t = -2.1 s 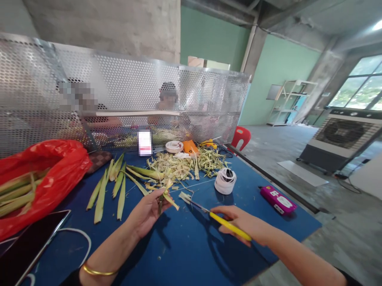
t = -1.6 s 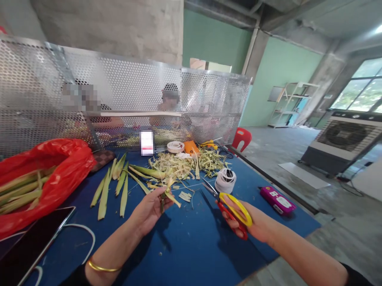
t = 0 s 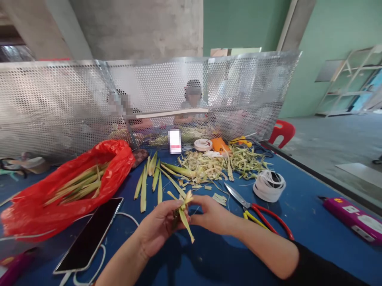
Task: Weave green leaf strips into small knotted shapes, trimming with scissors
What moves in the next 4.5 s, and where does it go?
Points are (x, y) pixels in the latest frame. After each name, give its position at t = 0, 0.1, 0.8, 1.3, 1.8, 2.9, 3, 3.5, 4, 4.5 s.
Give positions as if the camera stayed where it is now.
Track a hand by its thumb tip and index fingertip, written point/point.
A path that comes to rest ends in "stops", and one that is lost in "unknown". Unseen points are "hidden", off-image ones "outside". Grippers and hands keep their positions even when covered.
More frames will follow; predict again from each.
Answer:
woven green leaf knot: (183, 211) (185, 209) (188, 208) (199, 221) (184, 203) (185, 202) (187, 203) (189, 207) (202, 224) (187, 204)
left hand: (183, 202)/(185, 206) (185, 203)/(187, 208) (191, 202)/(192, 212) (203, 220)/(204, 227) (187, 200)/(188, 206) (187, 201)/(190, 207) (189, 202)/(191, 210) (191, 207)/(194, 217) (205, 225)/(209, 229) (188, 201)/(190, 212)
right hand: (188, 219)/(186, 215) (187, 212)/(189, 218) (201, 204)/(200, 210) (198, 204)/(201, 209) (198, 214)/(195, 219) (199, 213)/(201, 223) (199, 216)/(197, 223) (198, 218)/(200, 230) (203, 203)/(208, 208) (199, 208)/(198, 219)

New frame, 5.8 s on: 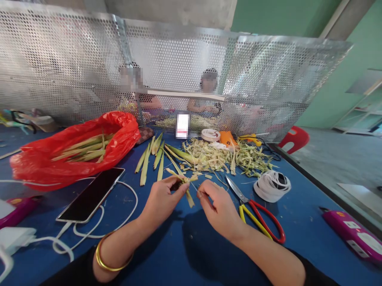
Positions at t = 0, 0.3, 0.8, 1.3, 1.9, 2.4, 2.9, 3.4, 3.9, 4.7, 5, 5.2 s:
woven green leaf knot: (186, 183) (194, 196) (197, 223) (194, 225) (194, 224) (194, 223) (195, 222) (195, 223) (195, 225) (194, 225) (194, 227) (195, 228)
thin pale string: (195, 188) hidden hidden hidden hidden (191, 214) (190, 216) (189, 218) hidden hidden hidden hidden
left hand: (187, 183)/(186, 183) (190, 198)/(192, 196) (197, 235)/(197, 224) (186, 229)/(184, 231) (187, 224)/(189, 229) (187, 205)/(190, 208) (169, 191)/(173, 185) (184, 210)/(183, 214) (188, 213)/(186, 218) (196, 207)/(194, 215) (196, 211)/(194, 218) (197, 212)/(195, 220)
right hand: (201, 195)/(201, 202) (202, 187)/(199, 195) (202, 213)/(202, 220) (201, 214)/(199, 223) (202, 214)/(200, 223) (202, 214)/(200, 223) (203, 214)/(200, 222) (203, 214)/(201, 222) (200, 215)/(200, 225) (200, 210)/(203, 222) stops

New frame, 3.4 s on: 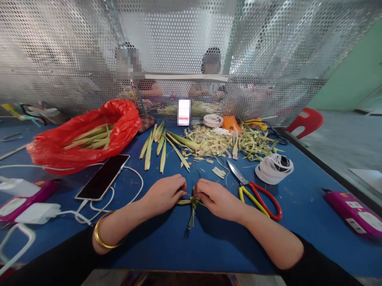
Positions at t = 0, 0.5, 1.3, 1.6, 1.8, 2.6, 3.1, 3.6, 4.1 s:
thin pale string: (189, 197) hidden hidden hidden hidden (195, 190) (196, 189) stops
left hand: (184, 190)/(184, 194) (188, 193)/(186, 197) (195, 188)/(193, 194) (195, 192)/(193, 197) (196, 192)/(194, 199) (199, 195)/(195, 195) (199, 195)/(193, 194) (197, 191)/(191, 190) (191, 190)/(193, 189)
right hand: (202, 193)/(199, 200) (199, 195)/(199, 203) (198, 190)/(202, 200) (198, 190)/(200, 200) (197, 190)/(201, 200) (201, 191)/(198, 194) (201, 188)/(199, 193) (198, 196)/(198, 200) (200, 188)/(195, 184)

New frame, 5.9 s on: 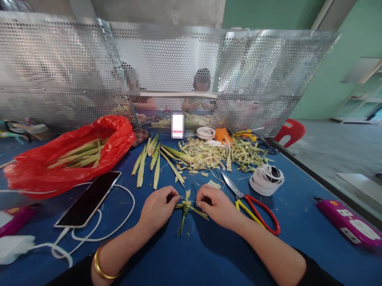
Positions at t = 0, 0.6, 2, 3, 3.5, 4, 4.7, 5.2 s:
woven green leaf knot: (187, 206) (186, 214) (187, 221) (188, 217) stops
thin pale string: (187, 199) (188, 200) (188, 208) (190, 207) (191, 204) (186, 201) stops
left hand: (178, 197)/(178, 202) (186, 196)/(185, 201) (189, 209)/(186, 219) (191, 203)/(188, 209) (189, 210)/(186, 210) (180, 204)/(184, 205) (186, 201)/(186, 203) (186, 202)/(186, 205)
right hand: (201, 204)/(201, 208) (192, 203)/(193, 208) (190, 205)/(192, 211) (193, 206)/(194, 212) (196, 201)/(188, 193) (195, 205)/(185, 198) (192, 203)/(186, 200) (191, 204)/(190, 205)

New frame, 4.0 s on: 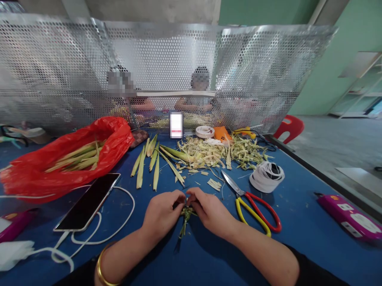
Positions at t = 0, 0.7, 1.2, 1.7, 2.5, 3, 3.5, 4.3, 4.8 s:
woven green leaf knot: (187, 212) (188, 214) (189, 214) (188, 208) (186, 211) (185, 214) (187, 205) (180, 200) (178, 203)
thin pale string: (186, 201) (188, 203) (188, 203) (189, 204) (189, 204) (188, 204) (192, 193) (185, 192) (188, 190)
left hand: (181, 204)/(185, 205) (187, 201)/(187, 203) (187, 202)/(187, 205) (178, 198)/(177, 203) (183, 193)/(182, 204) (187, 196)/(184, 204) (178, 187)/(175, 177) (187, 202)/(189, 202) (186, 196)/(186, 205)
right hand: (195, 205)/(186, 198) (193, 202)/(186, 200) (191, 204)/(191, 205) (208, 208)/(204, 215) (187, 204)/(192, 207) (189, 204)/(191, 205) (191, 196)/(194, 200) (188, 192)/(190, 197) (192, 189)/(194, 196)

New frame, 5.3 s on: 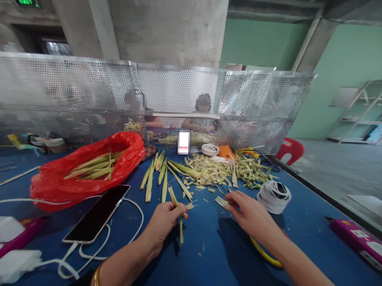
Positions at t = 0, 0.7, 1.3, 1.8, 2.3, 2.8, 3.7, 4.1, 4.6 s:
scissors with red and yellow handles: (260, 238) (252, 213) (231, 199) (226, 202) (224, 202) (223, 204) (226, 204) (225, 204) (222, 202)
woven green leaf knot: (180, 211) (184, 199) (188, 174) (201, 183) stops
left hand: (189, 205)/(187, 216) (190, 191)/(189, 202) (197, 167)/(196, 175) (207, 179)/(207, 186) (207, 180)/(208, 187) (206, 181)/(206, 188) (207, 181)/(207, 188) (208, 181)/(207, 187) (208, 184)/(207, 188)
right hand: (227, 206)/(226, 206) (268, 228)/(254, 204) (226, 209)/(222, 196) (220, 210)/(219, 202) (219, 208)/(215, 207) (215, 211)/(213, 208) (216, 207)/(222, 213) (217, 208)/(221, 215) (214, 207)/(217, 210)

